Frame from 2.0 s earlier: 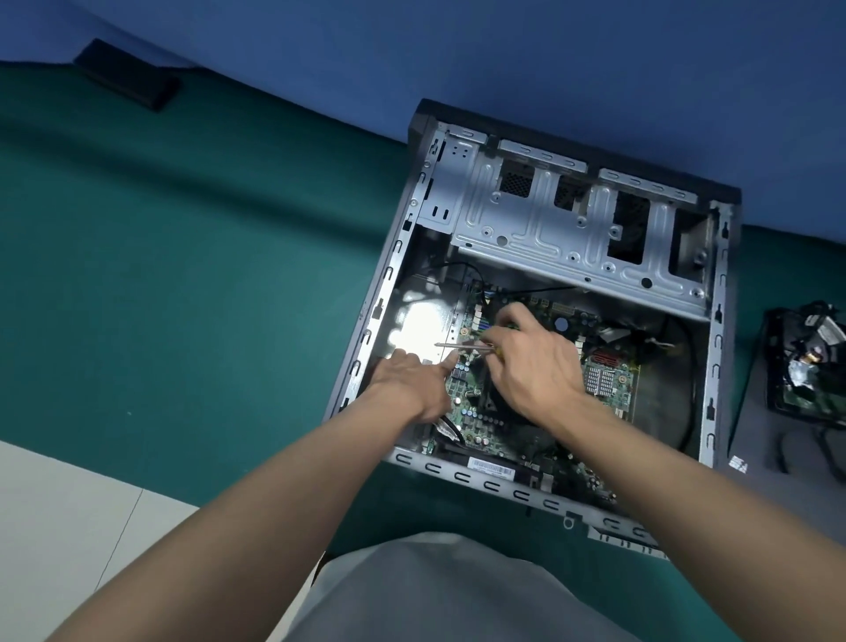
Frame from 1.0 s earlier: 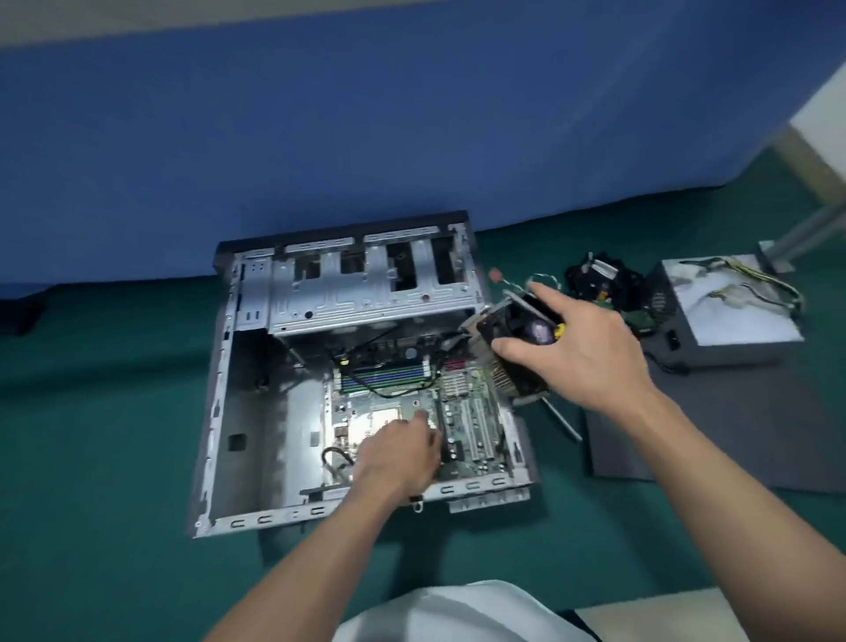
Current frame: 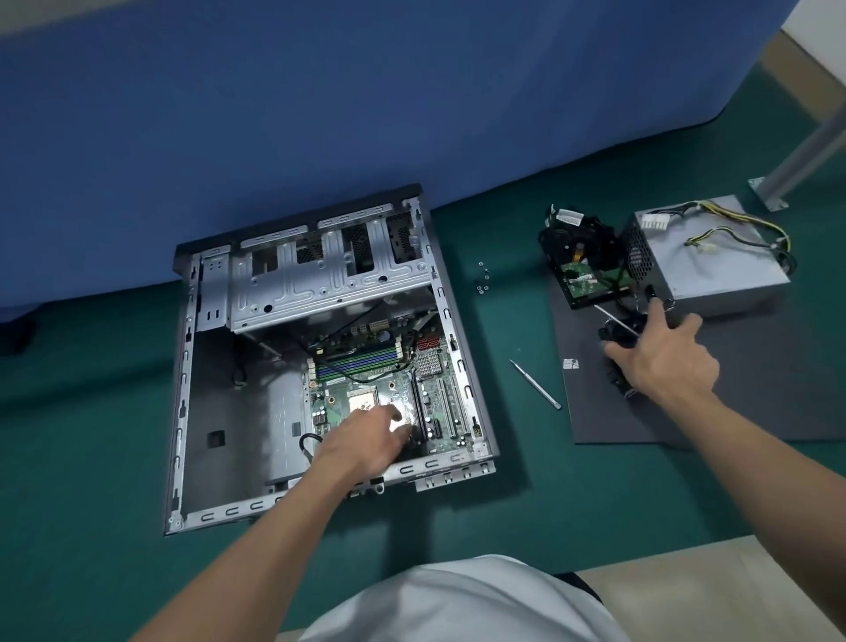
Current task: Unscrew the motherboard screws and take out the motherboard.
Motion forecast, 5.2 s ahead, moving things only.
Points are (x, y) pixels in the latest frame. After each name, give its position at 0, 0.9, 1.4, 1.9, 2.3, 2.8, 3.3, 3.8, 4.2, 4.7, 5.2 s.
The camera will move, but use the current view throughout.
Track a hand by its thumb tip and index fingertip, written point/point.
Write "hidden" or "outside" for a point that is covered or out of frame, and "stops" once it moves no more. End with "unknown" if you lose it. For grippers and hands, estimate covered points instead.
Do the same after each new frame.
yellow-handled screwdriver: (628, 327) (496, 339) (499, 338) hidden hidden hidden hidden hidden hidden hidden hidden
thick black cable: (463, 409) (463, 409) (463, 409) (456, 405) (455, 405) (457, 404) (457, 400) (458, 398) (457, 397) (424, 349) (386, 342)
left hand: (410, 421)/(395, 415) (410, 418)/(396, 409) (446, 426)/(444, 412) (454, 412)/(461, 411) (457, 417)/(453, 419) (459, 413)/(459, 420) (455, 413)/(463, 420) (456, 408)/(462, 415) (455, 407)/(461, 414) (416, 379)/(422, 374) (346, 373)/(359, 362)
right hand: (602, 342)/(656, 304) (507, 348)/(503, 338) (445, 314)/(453, 328) (444, 314)/(458, 334) stops

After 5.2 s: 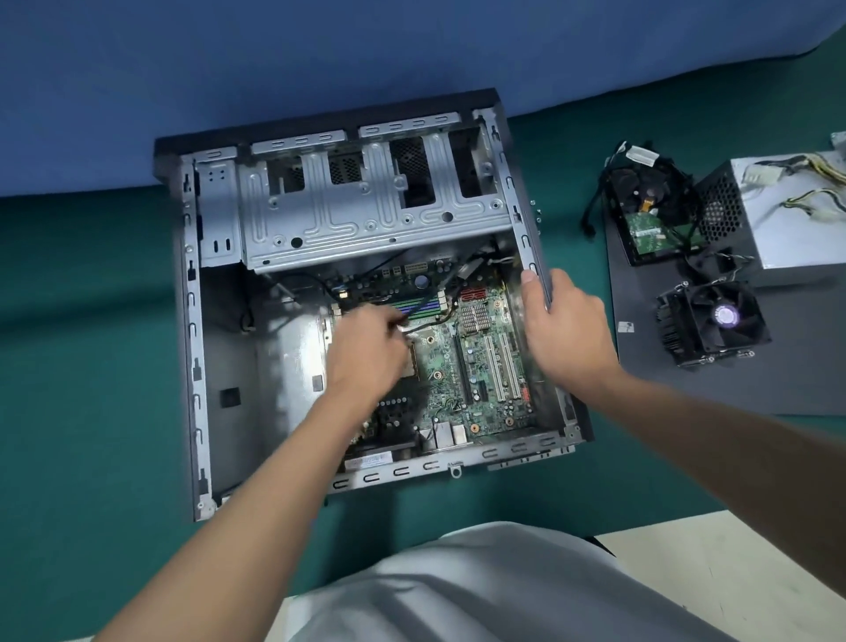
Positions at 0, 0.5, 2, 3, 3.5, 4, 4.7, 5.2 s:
thick black cable: (452, 298) (495, 319) stops
black cable with yellow connector: hidden (480, 284) (487, 280) (442, 279) (471, 304) (477, 318) stops
thin black cable: (324, 289) (324, 289) (324, 289) (324, 289) (324, 289) (324, 289) (324, 289) (357, 317)
left hand: (389, 328)/(402, 315) (475, 308)/(479, 284) (492, 280)/(499, 287) (430, 291)/(439, 270) (472, 269)/(465, 278) (474, 270)/(471, 280) (480, 263)/(483, 271) (473, 303)/(467, 310)

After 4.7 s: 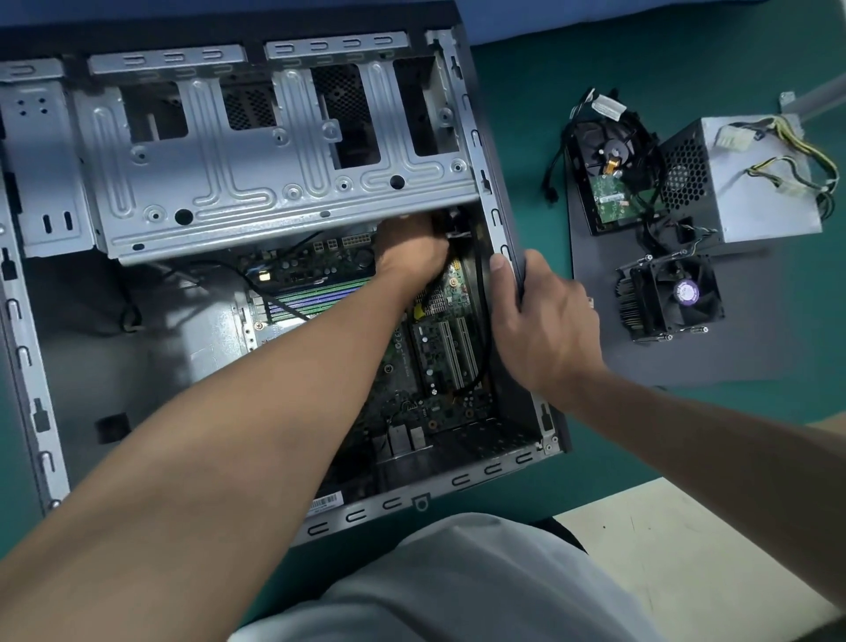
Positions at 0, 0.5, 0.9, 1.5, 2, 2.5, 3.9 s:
thin black cable: (271, 298) (274, 313) (307, 293) (171, 330) (196, 435) stops
left hand: (429, 231)/(433, 241) (424, 284)/(417, 294) (288, 251)/(285, 257) (217, 366)/(201, 321) (148, 332)/(59, 248) (142, 335)/(58, 240) (143, 338)/(56, 239)
right hand: (501, 257)/(513, 294) (500, 254)/(516, 293) (499, 250)/(514, 280) (496, 250)/(512, 271) (316, 318)/(298, 293) (269, 269)/(276, 285) (391, 298)/(364, 256)

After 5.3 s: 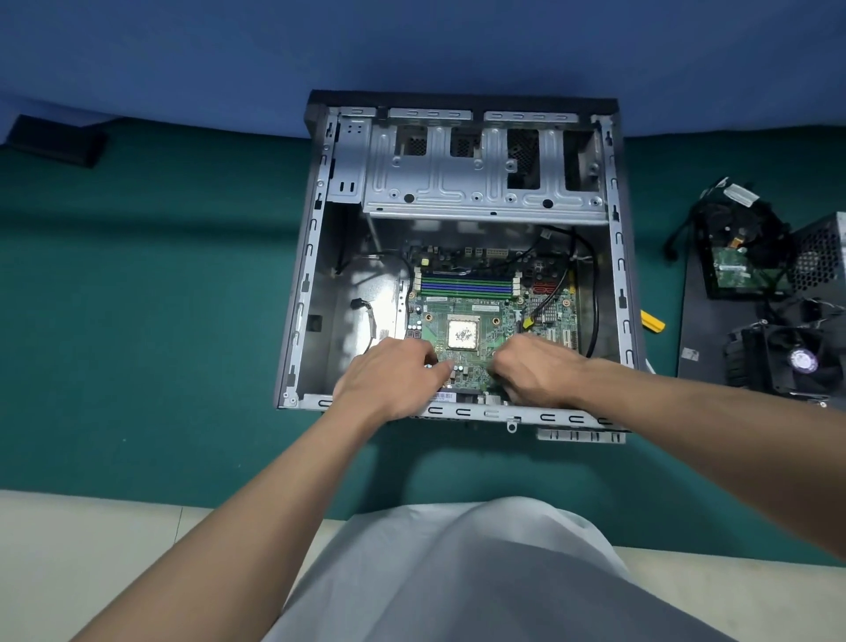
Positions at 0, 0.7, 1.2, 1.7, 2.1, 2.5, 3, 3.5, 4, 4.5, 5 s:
slim silver screwdriver: hidden (646, 357) (646, 357) (646, 357) (646, 357) (646, 357) (646, 357) (646, 357) (669, 313) (531, 265) hidden
green RAM stick: (467, 283) (467, 283) (467, 283) (457, 284) (466, 267) (681, 263) (685, 312) (695, 301) stops
left hand: (450, 358)/(434, 368) (422, 340)/(416, 347) (408, 263)/(404, 257) (404, 268)/(410, 264) (411, 285)/(406, 268) (524, 367)/(517, 332) (521, 378)/(517, 330) (519, 378)/(516, 330) (519, 368)/(508, 345) (342, 280)/(307, 215) (329, 293)/(291, 211)
right hand: (512, 370)/(519, 389) (514, 352)/(515, 355) (536, 270)/(530, 276) (505, 272)/(505, 280) (529, 272)/(518, 268) (681, 312)/(680, 317) (690, 339)/(713, 331) (659, 349)/(676, 339) (668, 327)/(668, 335) (493, 259)/(500, 258) (438, 247)/(439, 264)

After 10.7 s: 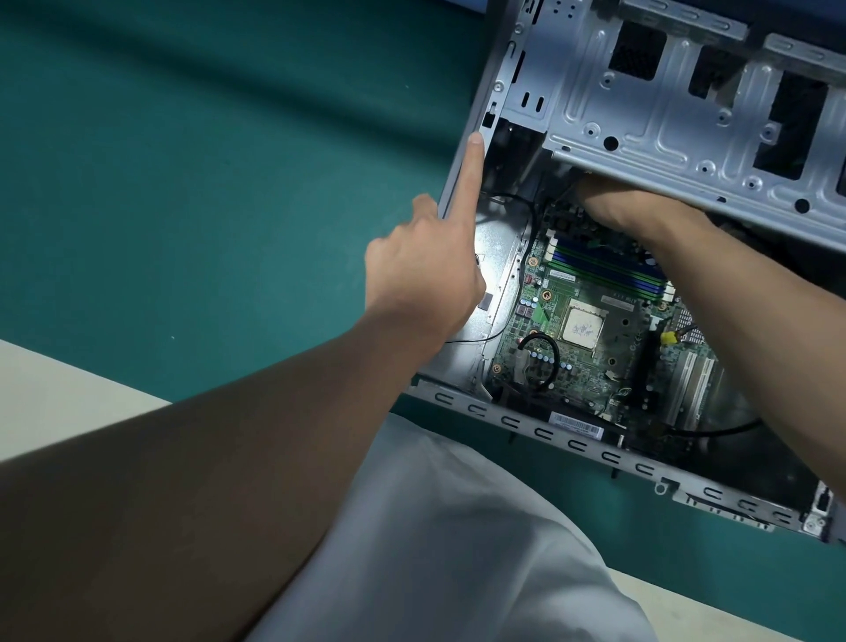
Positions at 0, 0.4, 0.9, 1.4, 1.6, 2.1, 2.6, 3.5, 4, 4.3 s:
slim silver screwdriver: hidden hidden hidden hidden hidden hidden hidden outside (788, 366) (766, 352)
left hand: (462, 256)/(458, 129) (463, 260)/(458, 130) (458, 254)/(458, 129) (459, 251)/(459, 127) (460, 251)/(460, 127) (464, 267)/(460, 141) (453, 258)/(459, 133) (640, 340)/(620, 292) (719, 405)/(673, 398) (710, 406)/(666, 395)

